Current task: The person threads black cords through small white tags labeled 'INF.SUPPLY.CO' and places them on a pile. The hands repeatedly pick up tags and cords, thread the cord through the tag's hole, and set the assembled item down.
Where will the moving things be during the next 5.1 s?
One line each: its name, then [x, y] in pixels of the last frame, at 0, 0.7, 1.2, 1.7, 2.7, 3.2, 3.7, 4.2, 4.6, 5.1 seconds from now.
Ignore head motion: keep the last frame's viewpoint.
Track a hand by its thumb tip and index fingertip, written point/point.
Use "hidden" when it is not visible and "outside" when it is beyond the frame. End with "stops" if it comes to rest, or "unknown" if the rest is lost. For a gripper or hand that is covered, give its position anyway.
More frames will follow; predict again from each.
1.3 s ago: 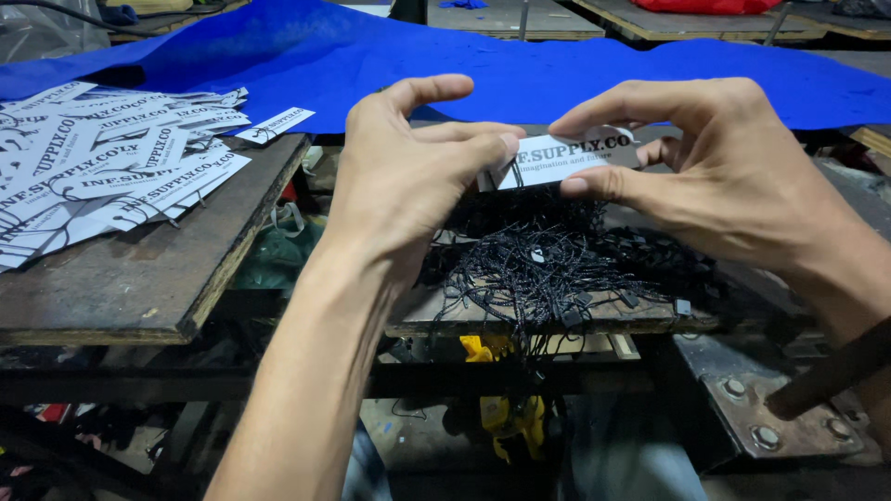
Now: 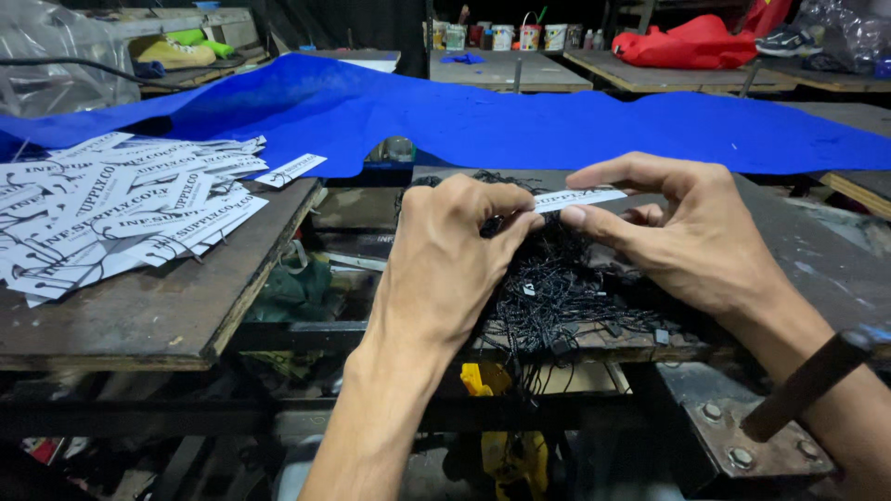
white INF.SUPPLY.CO tag with black cord: [568, 200] [517, 168] [340, 157] hidden hidden hidden hidden hidden hidden hidden
left hand: [545, 216]/[533, 190] [480, 176]/[494, 185] [319, 154]/[321, 153] [222, 170]/[216, 166] [218, 193]/[193, 192] [387, 166]/[397, 169] [564, 206]/[547, 218] [553, 248]/[539, 235] [548, 248]/[537, 240] [548, 249]/[540, 245]
right hand: [567, 222]/[567, 189] [588, 194]/[590, 172] [581, 199]/[577, 187] [581, 204]/[577, 189] [581, 205]/[580, 196] [577, 213]/[575, 202] [575, 219]/[573, 208] stops

